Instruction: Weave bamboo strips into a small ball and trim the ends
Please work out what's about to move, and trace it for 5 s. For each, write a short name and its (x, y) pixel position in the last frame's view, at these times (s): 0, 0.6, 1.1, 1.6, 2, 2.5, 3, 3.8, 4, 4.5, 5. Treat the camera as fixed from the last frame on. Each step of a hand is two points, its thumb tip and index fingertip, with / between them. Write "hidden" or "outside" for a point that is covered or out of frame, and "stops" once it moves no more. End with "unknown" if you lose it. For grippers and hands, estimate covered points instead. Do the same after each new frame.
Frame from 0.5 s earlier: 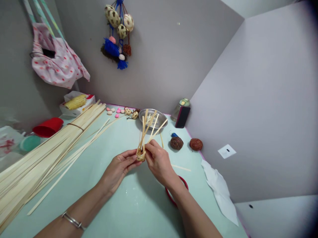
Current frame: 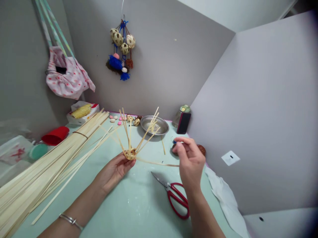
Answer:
partly woven bamboo ball with loose ends: (130, 155) (136, 162) (135, 159) (136, 159) (138, 161) (140, 161) (139, 162) (139, 162) (136, 158) (135, 162) (135, 158)
left hand: (127, 156)/(130, 152) (136, 160)/(140, 156) (135, 157)/(136, 155) (135, 156)/(135, 157) (138, 158)/(137, 159) (138, 158)/(138, 160) (139, 159)/(139, 159) (138, 159)/(140, 159) (136, 157)/(136, 154) (135, 162)/(139, 157) (135, 157)/(137, 156)
right hand: (180, 143)/(176, 140) (143, 160)/(139, 157) (145, 156)/(145, 155) (144, 157)/(142, 156) (146, 156)/(143, 162) (146, 156)/(143, 160) (146, 158)/(143, 163) (146, 158)/(143, 164) (144, 158)/(139, 152) (142, 160)/(139, 157) (141, 157)/(145, 157)

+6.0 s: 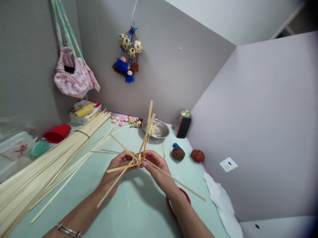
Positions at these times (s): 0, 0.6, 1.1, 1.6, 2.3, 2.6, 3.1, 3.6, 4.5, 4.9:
left hand: (138, 161)/(137, 156) (141, 161)/(139, 159) (141, 159)/(140, 156) (138, 160)/(139, 158) (140, 162)/(140, 159) (138, 160)/(136, 158) (144, 166)/(138, 165) (139, 159)/(138, 160) (140, 159)/(144, 159) (140, 160)/(144, 159)
right hand: (143, 162)/(141, 155) (142, 162)/(141, 155) (142, 161)/(141, 155) (140, 163)/(141, 158) (141, 163)/(141, 157) (141, 163)/(140, 156) (147, 161)/(144, 161) (147, 160)/(144, 158) (149, 159)/(143, 157) (150, 158)/(144, 160)

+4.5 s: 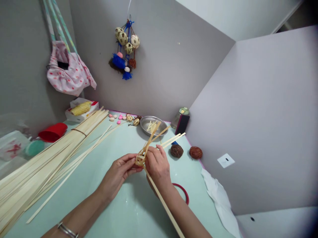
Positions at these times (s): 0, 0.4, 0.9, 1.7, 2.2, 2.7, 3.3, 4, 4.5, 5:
partly woven bamboo ball with loose ends: (141, 161) (140, 160) (142, 160) (141, 161) (142, 162) (141, 161) (141, 161) (131, 153) (136, 163) (137, 165)
left hand: (138, 157)/(142, 157) (138, 158)/(142, 157) (139, 157)/(144, 154) (139, 157)/(145, 153) (140, 159)/(144, 155) (141, 159)/(146, 153) (140, 159)/(145, 154) (128, 151)/(132, 148) (134, 157)/(140, 156) (136, 159)/(141, 157)
right hand: (147, 156)/(141, 155) (148, 156)/(142, 158) (146, 157)/(142, 155) (149, 156)/(142, 155) (146, 158)/(143, 158) (150, 157)/(144, 155) (149, 157)/(143, 155) (150, 155)/(146, 159) (145, 161)/(143, 160) (146, 159)/(144, 164)

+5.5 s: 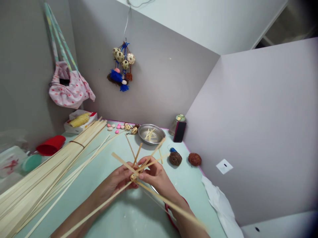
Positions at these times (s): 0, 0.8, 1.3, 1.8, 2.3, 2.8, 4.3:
partly woven bamboo ball with loose ends: (135, 176) (136, 165) (132, 163) (136, 175) (135, 175) (139, 183) (133, 167)
red-handled scissors: (169, 207) (169, 207) (169, 207) (169, 204) (174, 195) (169, 189) (163, 190)
left hand: (136, 169)/(138, 170) (138, 169)/(138, 156) (131, 164)/(133, 154) (138, 172)/(140, 167) (139, 172)/(140, 170) (144, 183)/(144, 180) (132, 163)/(131, 160)
right hand: (137, 176)/(140, 165) (137, 173)/(138, 162) (158, 172)/(154, 174) (184, 211)/(166, 201) (169, 213)/(161, 182) (159, 185)/(155, 184) (140, 206)/(131, 191)

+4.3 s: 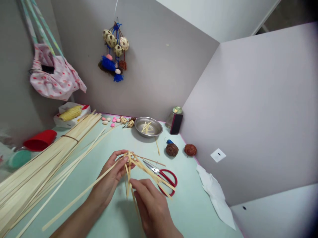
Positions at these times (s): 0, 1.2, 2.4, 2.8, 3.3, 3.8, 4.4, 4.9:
partly woven bamboo ball with loose ends: (130, 159) (132, 161) (132, 160) (133, 160) (136, 167) (140, 170) (141, 172) (141, 165)
left hand: (129, 155)/(128, 153) (133, 158)/(135, 151) (132, 157)/(134, 153) (131, 157)/(132, 152) (136, 161)/(140, 159) (140, 165)/(142, 164) (141, 165)/(144, 166) (142, 165)/(143, 157)
right hand: (139, 195)/(128, 182) (136, 167)/(136, 181) (135, 162)/(132, 174) (133, 166)/(130, 174) (174, 156)/(179, 167) (140, 161)/(143, 166) (145, 151)/(145, 158) (147, 153)/(146, 154)

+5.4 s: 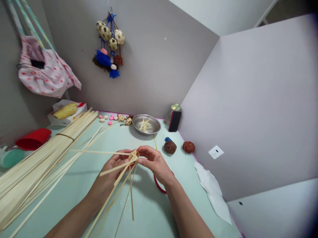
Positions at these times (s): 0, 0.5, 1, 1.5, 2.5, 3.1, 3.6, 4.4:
partly woven bamboo ball with loose ends: (134, 157) (134, 160) (133, 162) (138, 156) (133, 156) (126, 153) (135, 144) (129, 157)
left hand: (133, 158)/(133, 152) (132, 160)/(133, 155) (134, 160)/(133, 157) (128, 155)/(126, 162) (131, 157)/(133, 151) (121, 158)/(118, 149) (126, 154)/(122, 156) (125, 153)/(128, 148)
right hand: (137, 160)/(136, 153) (137, 157)/(133, 153) (136, 164)/(131, 159) (142, 155)/(140, 150) (137, 163)/(136, 155) (134, 166)/(131, 163) (147, 165)/(138, 157) (127, 169)/(125, 169)

